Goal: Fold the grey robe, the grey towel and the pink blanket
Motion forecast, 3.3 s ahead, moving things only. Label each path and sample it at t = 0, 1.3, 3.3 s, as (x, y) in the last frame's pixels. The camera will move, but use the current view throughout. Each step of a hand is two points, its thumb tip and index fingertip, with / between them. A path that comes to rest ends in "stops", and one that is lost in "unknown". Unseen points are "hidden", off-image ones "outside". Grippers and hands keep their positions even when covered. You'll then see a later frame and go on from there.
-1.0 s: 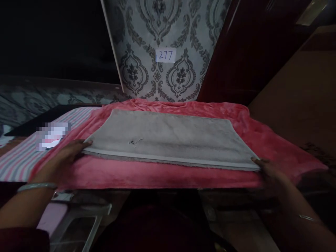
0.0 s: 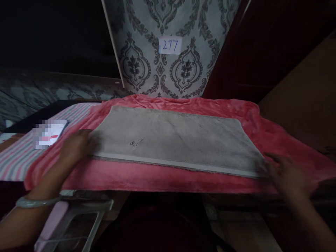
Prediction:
right hand: (260, 158)/(257, 155) (171, 137)/(167, 128) (232, 117)/(232, 120)

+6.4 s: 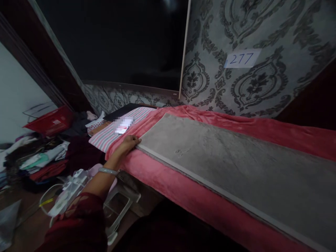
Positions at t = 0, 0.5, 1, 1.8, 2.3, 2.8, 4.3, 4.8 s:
left hand: (143, 140)/(137, 143) (143, 140)/(137, 142) (165, 147)/(165, 135) (191, 151)/(194, 140) (197, 140)/(198, 132) (174, 121)/(172, 116) (169, 128)/(168, 122) (188, 156)/(191, 144)

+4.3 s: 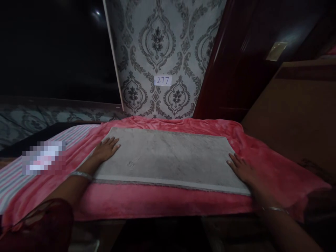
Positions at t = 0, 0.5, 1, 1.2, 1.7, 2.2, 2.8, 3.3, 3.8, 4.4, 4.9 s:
left hand: (118, 145)/(117, 139) (141, 168)/(142, 155) (131, 185)/(132, 169) (153, 181)/(155, 166) (157, 198)/(158, 178) (120, 166)/(113, 154) (105, 170)/(104, 162) (87, 171)/(91, 163) (100, 168)/(102, 165) (144, 142)/(146, 138) (162, 142)/(164, 138)
right hand: (229, 161)/(230, 155) (184, 172)/(182, 161) (194, 184)/(189, 175) (176, 168)/(170, 158) (171, 190)/(165, 175) (144, 159)/(140, 148) (118, 159)/(119, 149) (117, 162)/(111, 157) (137, 166)/(134, 155) (169, 146)/(168, 138) (165, 162)/(161, 152)

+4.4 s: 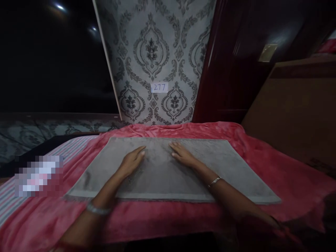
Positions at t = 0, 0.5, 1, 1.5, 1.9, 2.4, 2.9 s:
left hand: (144, 152)/(146, 147) (163, 150)/(165, 145) (167, 146)/(169, 141) unknown
right hand: (170, 153)/(169, 145) (168, 172)/(163, 161) (188, 160)/(182, 151) (191, 166)/(186, 155) (205, 195)/(190, 180) (211, 165)/(207, 155) (227, 171)/(215, 159)

